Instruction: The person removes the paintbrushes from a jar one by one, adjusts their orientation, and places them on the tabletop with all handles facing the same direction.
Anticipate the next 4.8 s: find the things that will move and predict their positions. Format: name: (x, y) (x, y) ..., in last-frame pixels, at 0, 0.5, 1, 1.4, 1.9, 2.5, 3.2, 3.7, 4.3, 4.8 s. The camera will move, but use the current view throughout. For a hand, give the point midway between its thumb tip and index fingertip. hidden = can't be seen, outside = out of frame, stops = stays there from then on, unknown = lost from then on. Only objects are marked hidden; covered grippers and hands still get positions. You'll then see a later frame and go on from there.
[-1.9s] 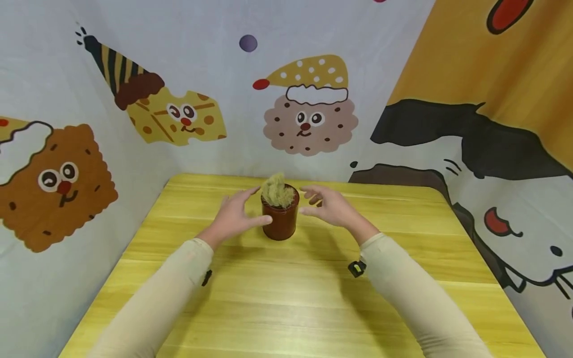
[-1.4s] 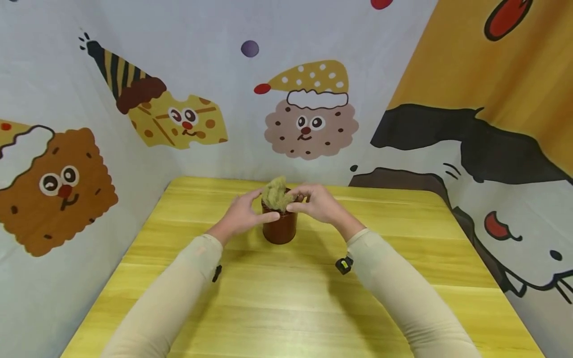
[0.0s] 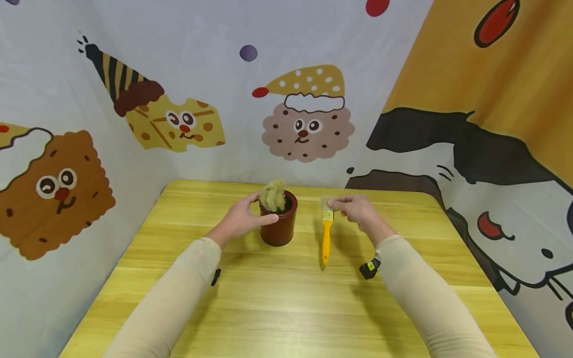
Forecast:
yellow-handled paintbrush: (327, 231) (312, 248) stops
right hand: (331, 203) (318, 223) (318, 227) (318, 226) (325, 217) (312, 191) (281, 201) (279, 204) (283, 197) (288, 176)

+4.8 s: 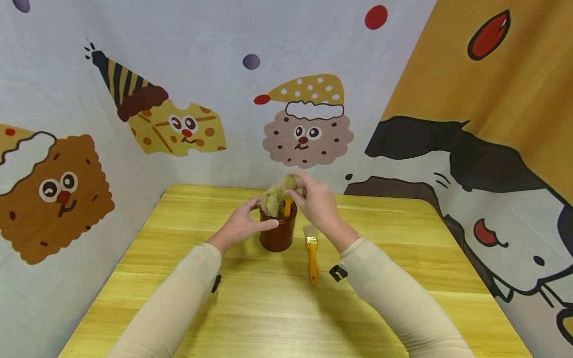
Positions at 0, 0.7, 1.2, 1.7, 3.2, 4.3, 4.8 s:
narrow yellow-handled paintbrush: (289, 198) (328, 212) (326, 246) (322, 254) stops
right hand: (289, 181) (331, 186) (326, 219) (323, 227) (322, 231) (322, 231) (308, 204)

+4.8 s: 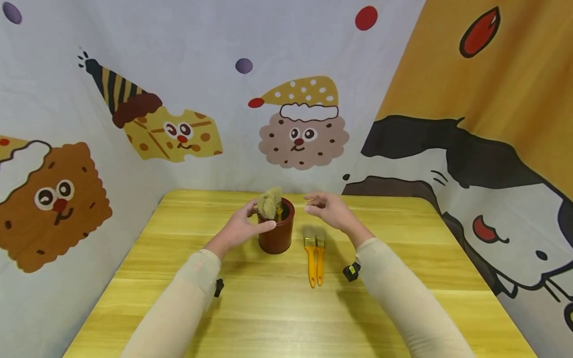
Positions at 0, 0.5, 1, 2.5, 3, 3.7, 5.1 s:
yellow-handled paintbrush: hidden hidden hidden (285, 197) (329, 199) (338, 249) (332, 257)
right hand: (305, 205) (274, 209) (271, 211) (284, 181) (334, 176) (338, 222) (335, 234)

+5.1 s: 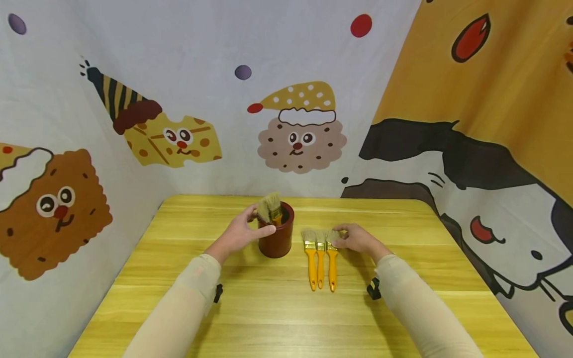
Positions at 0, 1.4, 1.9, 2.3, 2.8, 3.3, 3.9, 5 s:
right hand: (334, 237) (334, 236) (330, 221) (306, 203) (284, 196) (278, 201) stops

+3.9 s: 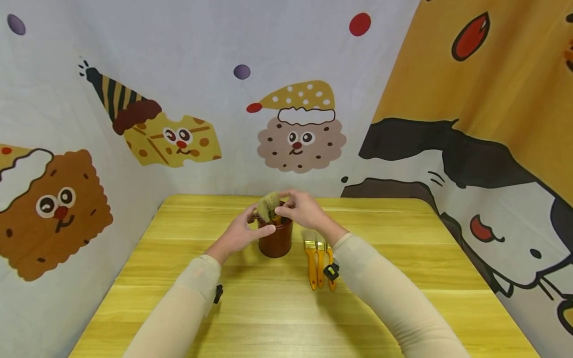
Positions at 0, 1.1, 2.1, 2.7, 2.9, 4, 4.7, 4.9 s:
yellow-handled paintbrush: hidden (276, 204) (283, 201) (319, 195) (327, 203) (360, 235) (348, 255) (347, 257)
right hand: (277, 203) (276, 205) (287, 190) (330, 181) (338, 189) (365, 217) (352, 235) (351, 239)

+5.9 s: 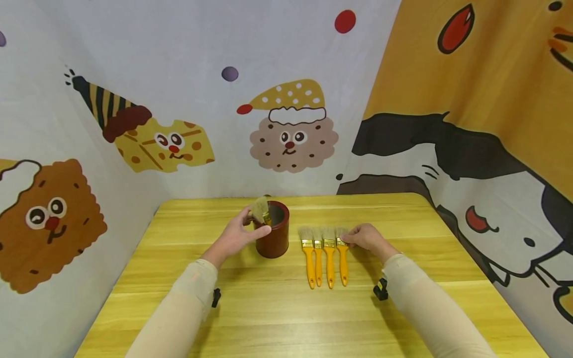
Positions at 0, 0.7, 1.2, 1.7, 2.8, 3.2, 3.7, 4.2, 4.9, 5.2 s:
right hand: (346, 241) (346, 241) (346, 240) (350, 229) (328, 212) (314, 208) (294, 203) (278, 200) (267, 209) (259, 213)

